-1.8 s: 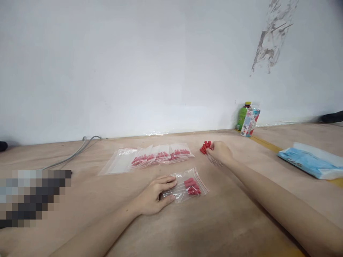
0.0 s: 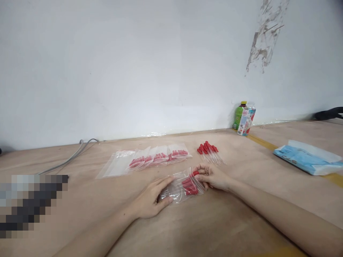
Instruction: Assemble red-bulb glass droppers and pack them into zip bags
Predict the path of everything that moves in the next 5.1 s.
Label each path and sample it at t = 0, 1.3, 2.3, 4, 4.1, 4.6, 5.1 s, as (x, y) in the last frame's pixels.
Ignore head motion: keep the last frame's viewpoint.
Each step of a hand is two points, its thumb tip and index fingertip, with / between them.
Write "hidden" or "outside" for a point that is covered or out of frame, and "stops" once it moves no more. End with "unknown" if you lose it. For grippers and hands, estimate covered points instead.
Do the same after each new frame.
zip bag of red droppers: (182, 186) (180, 185) (186, 183) (178, 148) stops
red-bulb glass dropper: (190, 176) (178, 179) (182, 175) hidden hidden hidden hidden
clear zip bag: (116, 163) (116, 163) (116, 163) (113, 155) (132, 152) (191, 194) (185, 189)
left hand: (172, 198)/(177, 177) (171, 198)/(177, 178) (169, 193)/(174, 175) (107, 156)/(108, 154) (122, 156)/(125, 152) (169, 194)/(177, 183) (172, 198)/(178, 181)
right hand: (195, 178)/(194, 175) (187, 172)/(186, 175) (192, 170)/(188, 172) (205, 150)/(205, 152) (204, 148)/(206, 151) (200, 147)/(203, 151) (200, 162)/(207, 151)

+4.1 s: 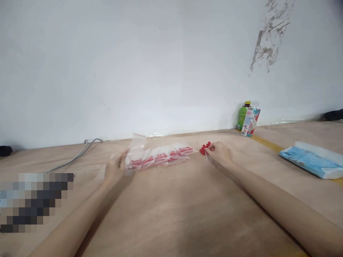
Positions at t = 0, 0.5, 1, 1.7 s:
clear zip bag: (135, 152) (193, 195) (187, 190) (184, 184)
red-bulb glass dropper: hidden hidden (206, 165) (195, 182)
left hand: (125, 156)/(127, 152) (171, 195)/(179, 184) (174, 199)/(180, 182) (174, 199)/(178, 180)
right hand: (207, 149)/(209, 152) (203, 147)/(205, 151) (202, 163)/(209, 152) (202, 183)/(203, 179)

